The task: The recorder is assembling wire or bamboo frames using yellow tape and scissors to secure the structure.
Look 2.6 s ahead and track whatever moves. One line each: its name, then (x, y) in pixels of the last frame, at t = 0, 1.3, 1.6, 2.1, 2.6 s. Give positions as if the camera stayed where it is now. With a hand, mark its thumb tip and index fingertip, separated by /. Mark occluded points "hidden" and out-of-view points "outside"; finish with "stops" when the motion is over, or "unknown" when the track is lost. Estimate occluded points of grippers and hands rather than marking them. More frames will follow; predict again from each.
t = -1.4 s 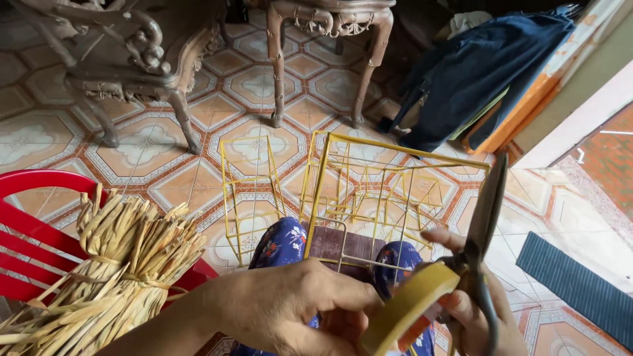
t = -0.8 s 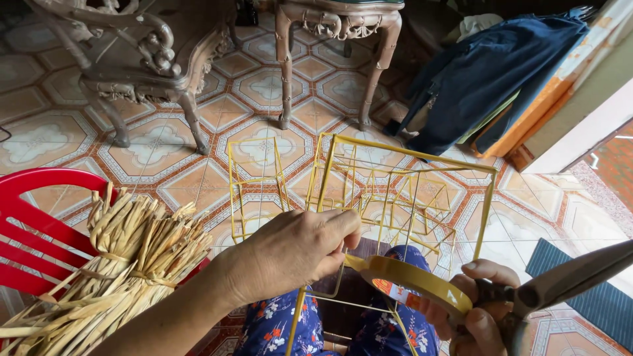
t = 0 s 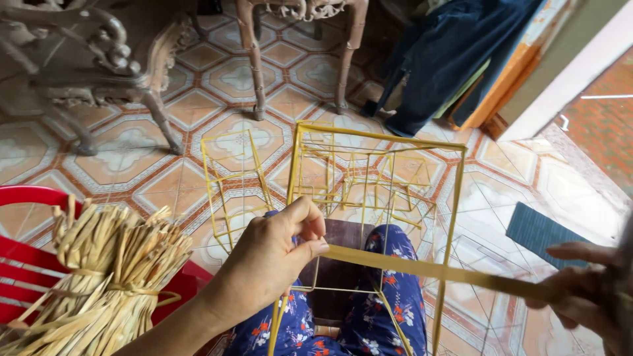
roll of yellow tape: (564, 289) (476, 273) (488, 286) (484, 273) (507, 269)
large metal scissors: (623, 282) (526, 268) (559, 289) (497, 307) (447, 321)
yellow-taped wire box frame: (366, 247) (371, 251) (360, 253) (343, 243) (341, 243)
left hand: (325, 246)/(317, 235) (432, 284)/(436, 268) (468, 267)/(452, 243) (460, 257)/(463, 252) (457, 266)/(477, 261)
right hand: (577, 290)/(572, 250) (494, 276)/(495, 245) (515, 292)/(526, 261) unknown

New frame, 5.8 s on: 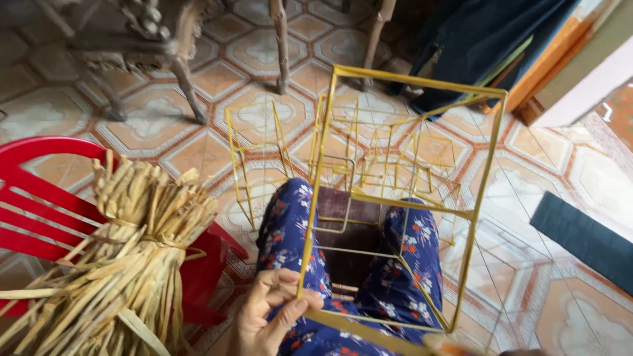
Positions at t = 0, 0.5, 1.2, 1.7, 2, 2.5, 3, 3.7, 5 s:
roll of yellow tape: hidden (487, 336) (483, 320) (496, 274) (478, 225) (502, 212) (522, 206) (571, 16) (279, 159)
large metal scissors: hidden outside (547, 352) (557, 280) (531, 226) (610, 242) (463, 275) (542, 227) (481, 161)
yellow-taped wire box frame: (391, 203) (380, 203) (387, 198) (376, 159) (386, 151) (376, 148) (379, 151) (422, 144) (382, 159)
left hand: (301, 303)/(299, 280) (291, 305)/(284, 282) (426, 327)/(440, 305) (433, 263)/(447, 258) (480, 223)/(470, 197) (471, 220)/(485, 211) (478, 216)/(495, 206) (527, 84)/(545, 59) (293, 182)/(290, 174)

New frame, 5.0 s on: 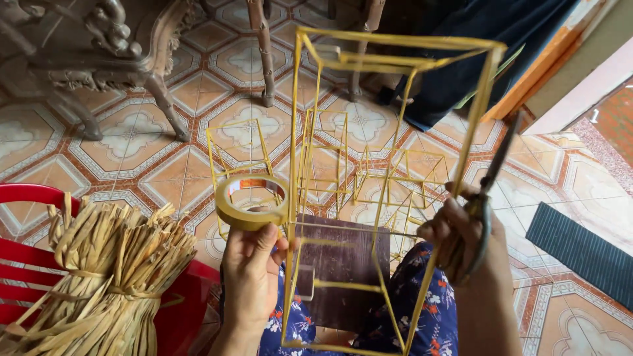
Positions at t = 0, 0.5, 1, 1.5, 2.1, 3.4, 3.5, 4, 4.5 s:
roll of yellow tape: (253, 201) (257, 207) (315, 206) (345, 180) (349, 177) (411, 218) (410, 219) (425, 219) (354, 205)
large metal scissors: (482, 203) (447, 176) (382, 151) (412, 161) (409, 149) (459, 210) (460, 209) (461, 215) (382, 191)
yellow-taped wire box frame: (371, 203) (352, 212) (345, 186) (348, 180) (353, 185) (358, 195) (356, 195) (353, 199) (323, 192)
left hand: (270, 228)/(267, 217) (272, 221)/(272, 208) (297, 250)/(302, 230) (293, 173)/(292, 163) (307, 177)/(304, 168) (341, 182)/(355, 180) (347, 186)/(350, 188) (410, 198)/(407, 200) (319, 188)/(297, 210)
right hand: (450, 200)/(449, 186) (425, 181)/(425, 168) (357, 181)/(354, 137) (385, 180)/(379, 161) (391, 166)/(381, 154) (438, 212)/(437, 197) (439, 213)/(438, 199) (436, 218)/(437, 200) (354, 209)/(358, 181)

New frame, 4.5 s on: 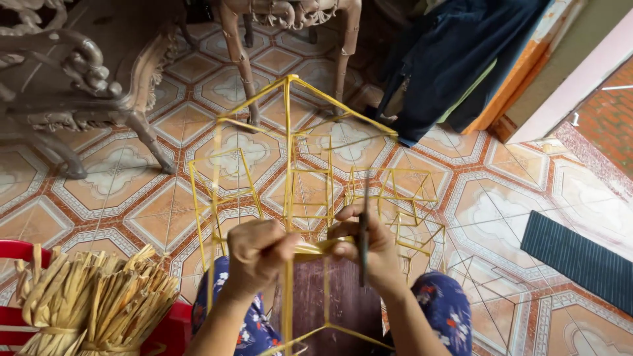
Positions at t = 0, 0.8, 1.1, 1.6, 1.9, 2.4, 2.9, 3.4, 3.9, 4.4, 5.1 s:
roll of yellow tape: (336, 246) (343, 260) (458, 258) (427, 251) (416, 251) (414, 249) (419, 251) (414, 239) (369, 238) (483, 267) (444, 272)
large metal scissors: (364, 229) (397, 250) (481, 241) (447, 240) (440, 248) (440, 256) (435, 265) (468, 236) (409, 209) (536, 245) (485, 263)
yellow-taped wire box frame: (302, 237) (331, 246) (330, 243) (329, 243) (327, 239) (325, 242) (327, 245) (330, 239) (353, 251) (363, 245) (363, 244)
left hand: (297, 233)/(277, 258) (255, 252)/(262, 251) (254, 247)/(259, 249) (253, 244)/(247, 246) (271, 250)/(271, 241) (314, 236)/(319, 214) (391, 242)/(390, 241) (357, 236)/(368, 236) (310, 249)/(321, 248) (315, 247)/(311, 254) (318, 242)/(318, 248)
right hand: (337, 251)/(340, 221) (371, 264)/(372, 230) (460, 254)/(463, 232) (425, 249)/(432, 234) (414, 252)/(425, 242) (412, 257)/(426, 252) (415, 262)/(427, 253) (441, 256)/(439, 222) (386, 228)/(383, 209) (512, 267)/(506, 234) (461, 274)/(457, 253)

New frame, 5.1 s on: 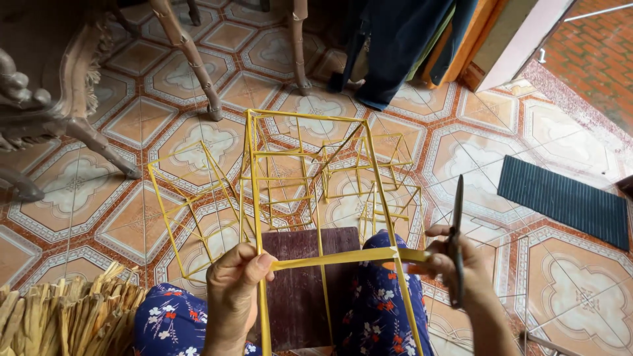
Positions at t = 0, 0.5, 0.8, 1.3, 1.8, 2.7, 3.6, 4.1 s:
roll of yellow tape: (415, 258) (371, 264) (359, 270) (346, 280) (350, 273) (375, 222) (375, 201) (385, 178)
large metal scissors: (456, 242) (425, 256) (404, 268) (403, 281) (400, 271) (420, 209) (368, 257) (373, 246)
yellow-taped wire box frame: (321, 247) (286, 254) (269, 262) (266, 262) (264, 257) (273, 229) stops
left hand: (266, 259)/(268, 265) (216, 278)/(220, 284) (206, 294)/(196, 279) (215, 302)/(207, 280) (332, 269)/(329, 254) (350, 221)/(367, 222) (347, 218)/(365, 203) (361, 205)/(375, 193)
right hand: (431, 259)/(427, 235) (399, 273)/(400, 244) (375, 290)/(378, 260) (371, 290)/(374, 270) (371, 284)/(373, 262) (393, 223)/(396, 200) (368, 272)/(346, 258) (362, 246)/(346, 243)

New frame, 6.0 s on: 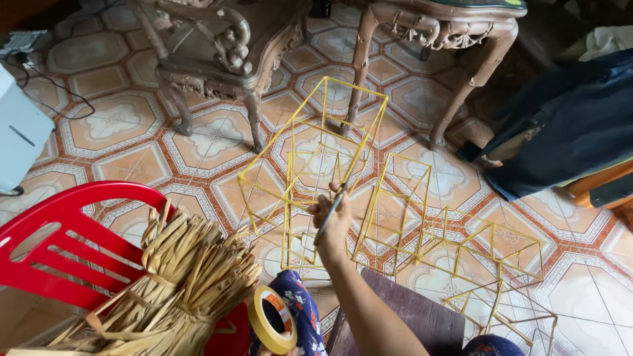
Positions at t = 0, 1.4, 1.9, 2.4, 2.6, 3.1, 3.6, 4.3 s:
roll of yellow tape: hidden hidden (340, 308) (321, 313) (317, 318) (292, 323) (269, 311) (285, 284)
large metal scissors: (334, 206) outside outside outside outside outside outside outside
yellow-taped wire box frame: (312, 168) (292, 151) stops
bare metal wire box frame: hidden outside outside outside (596, 323) (451, 332) (422, 347) (427, 326)
right hand: (324, 199)/(333, 185) outside unknown

